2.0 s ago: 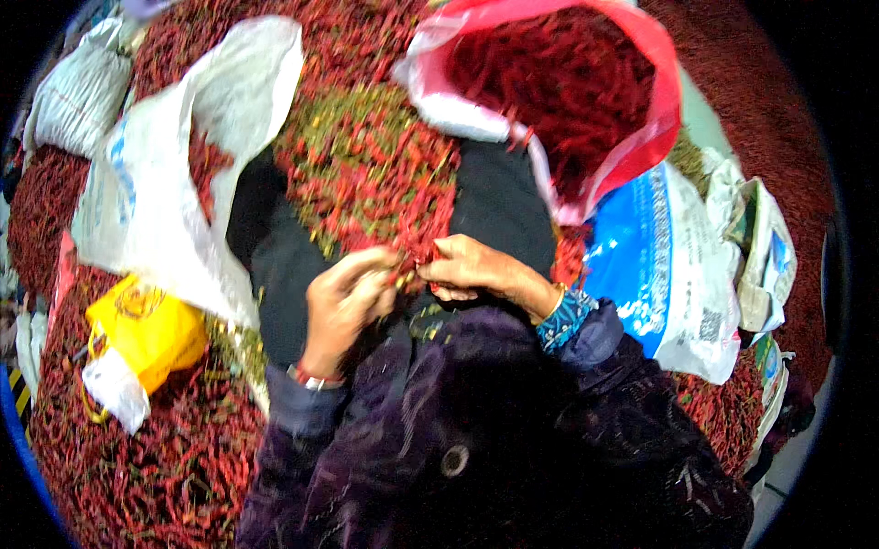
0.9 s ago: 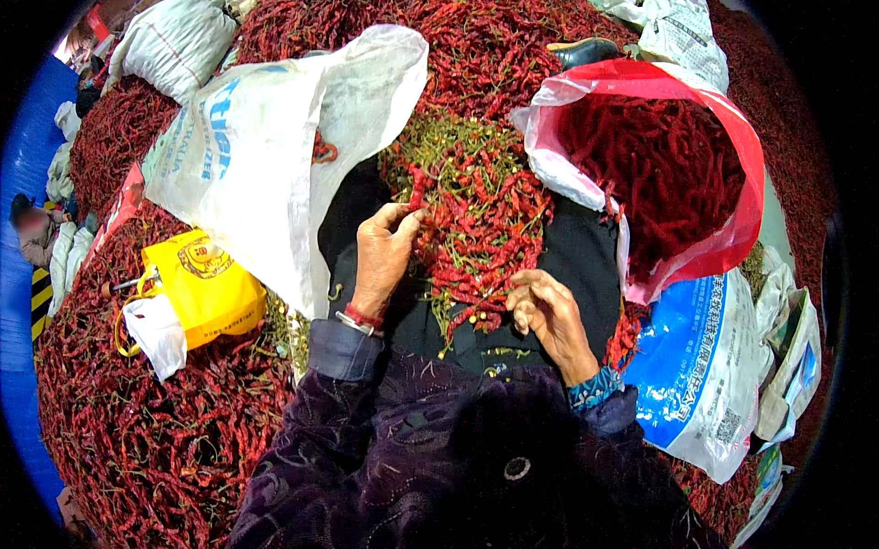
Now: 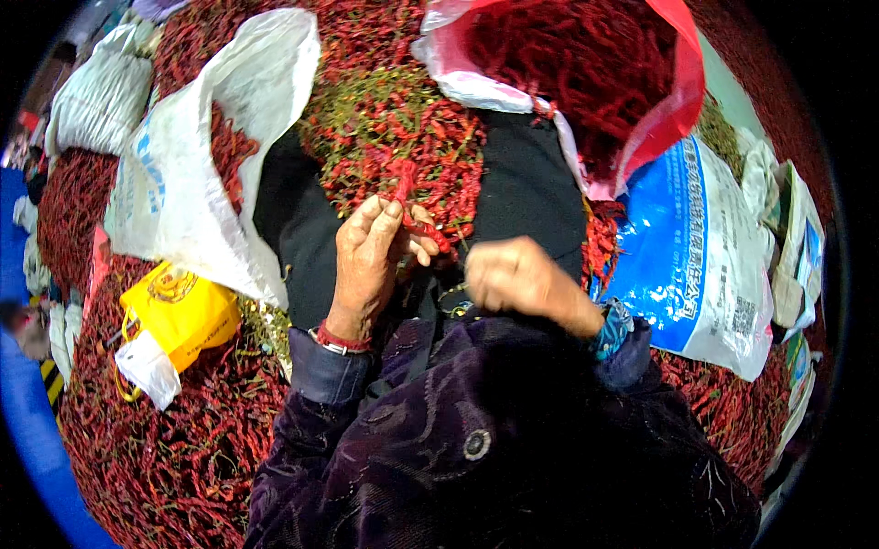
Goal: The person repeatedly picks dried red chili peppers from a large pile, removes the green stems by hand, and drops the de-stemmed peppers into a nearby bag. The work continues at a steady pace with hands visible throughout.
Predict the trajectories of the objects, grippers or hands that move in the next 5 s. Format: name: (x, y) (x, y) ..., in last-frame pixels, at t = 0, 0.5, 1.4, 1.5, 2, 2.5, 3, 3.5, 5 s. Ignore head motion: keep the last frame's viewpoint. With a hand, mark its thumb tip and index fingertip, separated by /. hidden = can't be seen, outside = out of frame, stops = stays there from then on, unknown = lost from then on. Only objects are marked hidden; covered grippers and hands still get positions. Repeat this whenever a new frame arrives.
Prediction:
small dried red chili pepper: hidden hidden hidden (402, 206) (411, 224) (413, 238) (458, 227) (480, 231) hidden
dried red chili pepper: hidden hidden hidden hidden hidden hidden hidden (339, 178) (649, 245)
left hand: (394, 202)/(414, 212) (531, 194)/(519, 176) (371, 180)/(378, 178) (385, 195)/(390, 191) (409, 228)/(408, 228) (399, 218)/(405, 234) (370, 226)/(371, 228) (335, 189)/(325, 176) (385, 212)/(387, 200)
right hand: (473, 284)/(475, 300) (480, 326)/(485, 330) (447, 232)/(437, 220) (428, 222)/(424, 197) (412, 244)/(408, 251) (413, 249)/(421, 244) (458, 209)/(444, 210) (473, 211)/(446, 210) (675, 252)/(661, 247)

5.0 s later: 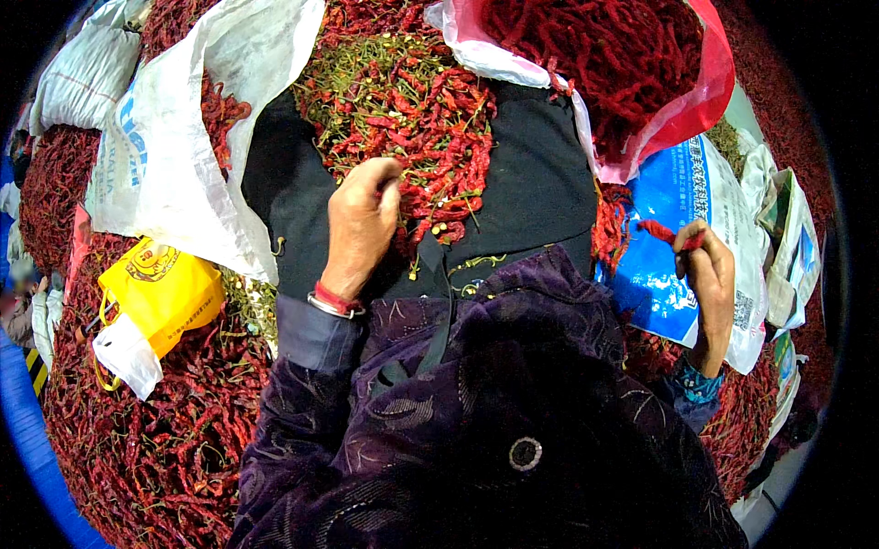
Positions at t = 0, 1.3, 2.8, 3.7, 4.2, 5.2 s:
dried red chili pepper: hidden (412, 196) (533, 210) hidden hidden hidden
bunch of dried red chili peppers: hidden hidden (461, 164) (421, 159) (431, 165) (467, 180)
left hand: (392, 181)/(395, 168) (398, 179)/(396, 179) (459, 177)/(444, 174) (417, 193)/(420, 181) (428, 182)/(426, 202) (462, 237)/(473, 250)
right hand: (691, 244)/(677, 238) (419, 211)/(413, 213) (533, 172)/(514, 177) (408, 161)/(435, 183) (437, 140)/(425, 154) (451, 175)/(446, 199)

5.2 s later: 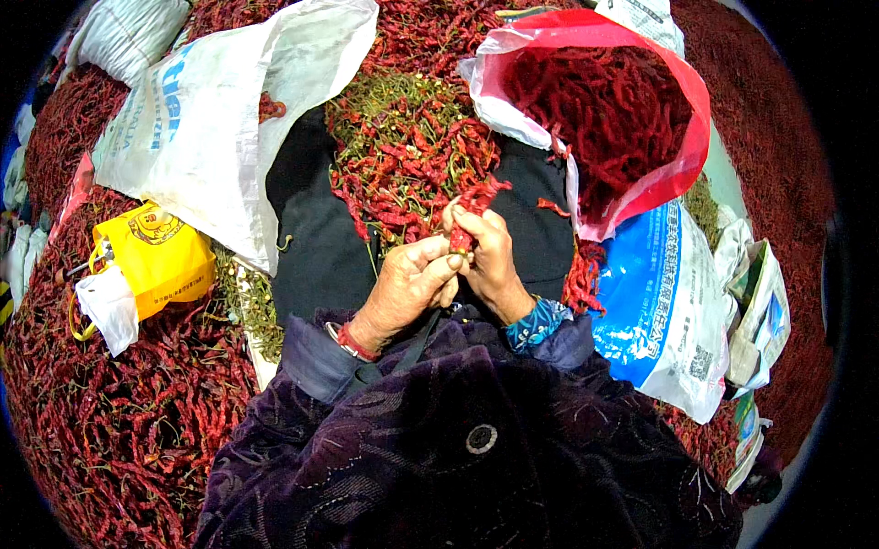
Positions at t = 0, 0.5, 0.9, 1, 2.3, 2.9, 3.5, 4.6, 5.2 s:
bunch of dried red chili peppers: (470, 213) (457, 229) (497, 212) (476, 212) (579, 166) hidden hidden hidden hidden
long dried red chili pepper: (354, 213) (354, 213) (354, 213) (354, 213) (354, 213) (354, 213) (349, 216) (452, 236) (476, 226)
left hand: (458, 260)/(464, 273) (469, 299)/(477, 292) (420, 238)/(412, 245) (418, 244)/(409, 246) (268, 333)/(270, 324) (252, 341)/(242, 325) (362, 249)/(354, 249) (395, 256)/(391, 263) (332, 208)/(343, 184)
right hand: (458, 206)/(449, 226) (449, 213)/(448, 230) (480, 224)/(469, 214) (461, 229)/(448, 217) (571, 165)/(548, 159) (541, 212)/(545, 204) (461, 226)/(429, 212) (422, 262)/(412, 267) (478, 221)/(458, 209)

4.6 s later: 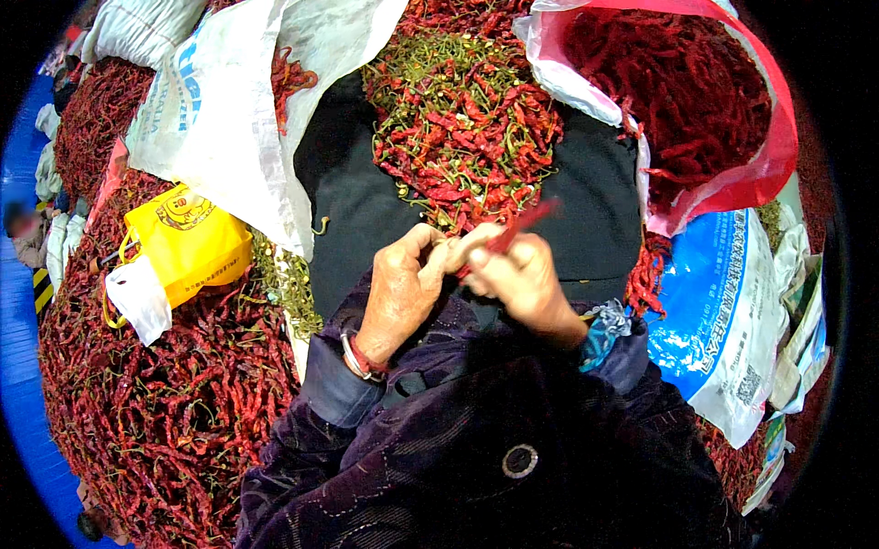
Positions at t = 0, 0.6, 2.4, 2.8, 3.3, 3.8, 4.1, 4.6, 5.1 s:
long dried red chili pepper: (511, 232) (539, 215) (514, 236) hidden hidden hidden hidden hidden hidden
dried red chili pepper: hidden hidden hidden (452, 108) (517, 152) (495, 196) (473, 207) (398, 41) hidden
left hand: (446, 245)/(441, 251) (377, 186)/(388, 159) (369, 129)/(376, 107) (414, 119)/(433, 83) (494, 176)/(507, 147) (478, 215)/(480, 204) (461, 191)/(463, 189) (436, 193)/(439, 200) (402, 150)/(388, 143)
right hand: (475, 260)/(463, 265) (542, 209)/(519, 193) (508, 209)/(492, 220) (640, 136)/(604, 110) (530, 153)/(515, 160) (505, 195)/(497, 193) (469, 220)/(470, 203) (406, 37)/(403, 49) (484, 83)/(452, 83)

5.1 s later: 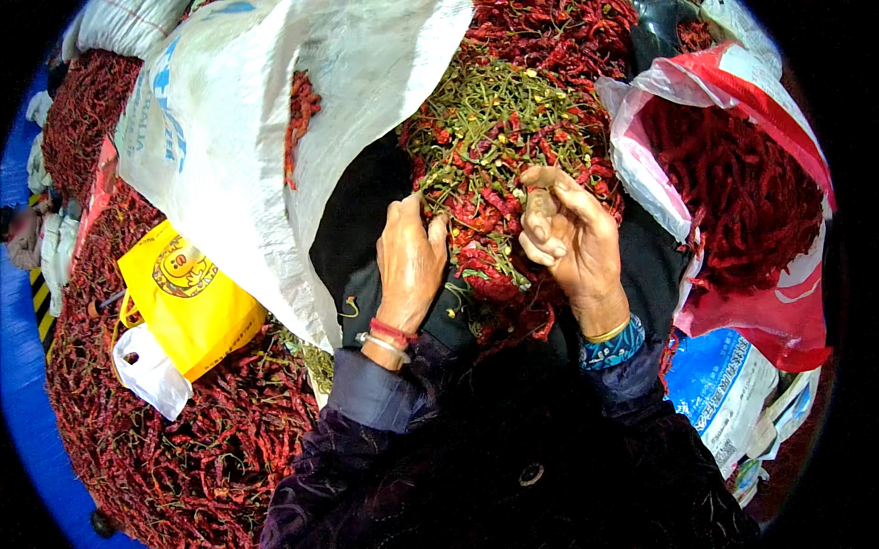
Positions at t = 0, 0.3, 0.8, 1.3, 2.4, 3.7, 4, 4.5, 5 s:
dried red chili pepper: hidden (442, 205) (481, 247) (516, 302) hidden hidden hidden hidden hidden
dried red chili pepper: hidden hidden hidden hidden hidden (487, 199) (534, 235) (516, 278) (586, 231)
left hand: (438, 217)/(421, 205) (425, 209)/(423, 202) (455, 304)/(466, 288) (435, 261)/(437, 255) (480, 251)/(487, 248) (487, 219)/(494, 207) (514, 252)/(521, 237) (515, 274)/(516, 263) (472, 223)/(462, 213)
right hand: (560, 181)/(521, 176) (520, 231)/(509, 268) (490, 253)/(457, 265) (528, 338)/(525, 342) (495, 242)/(476, 236) (563, 223)/(531, 206) (537, 232)/(519, 239) (540, 269)/(531, 267) (598, 208)/(583, 216)

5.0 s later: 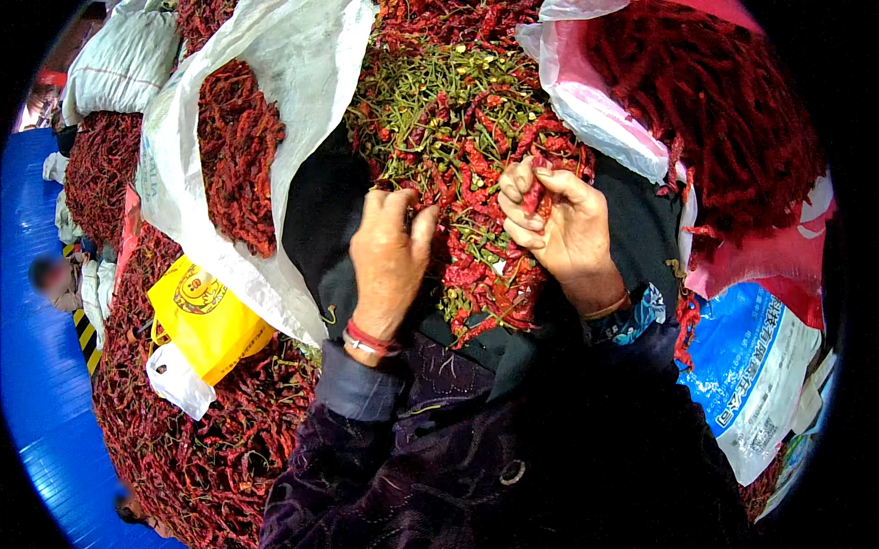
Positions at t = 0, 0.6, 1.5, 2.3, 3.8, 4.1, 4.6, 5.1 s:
dried red chili pepper: hidden (410, 220) (527, 220) hidden hidden hidden hidden hidden
long dried red chili pepper: hidden hidden hidden (425, 193) (501, 167) (496, 167) (373, 196) hidden
left hand: (425, 210)/(413, 202) (392, 243)/(401, 251) (340, 186)/(360, 182) (372, 177)/(377, 170) (467, 229)/(472, 213) (465, 225)/(470, 221) (443, 233)/(452, 231) (397, 186)/(395, 177)
right hand: (543, 163)/(522, 176) (485, 236)/(459, 197) (507, 189)/(480, 200) (515, 186)/(484, 192) (478, 216)/(472, 207) (479, 210)/(479, 205) (382, 183)/(364, 165) (436, 130)/(401, 128)

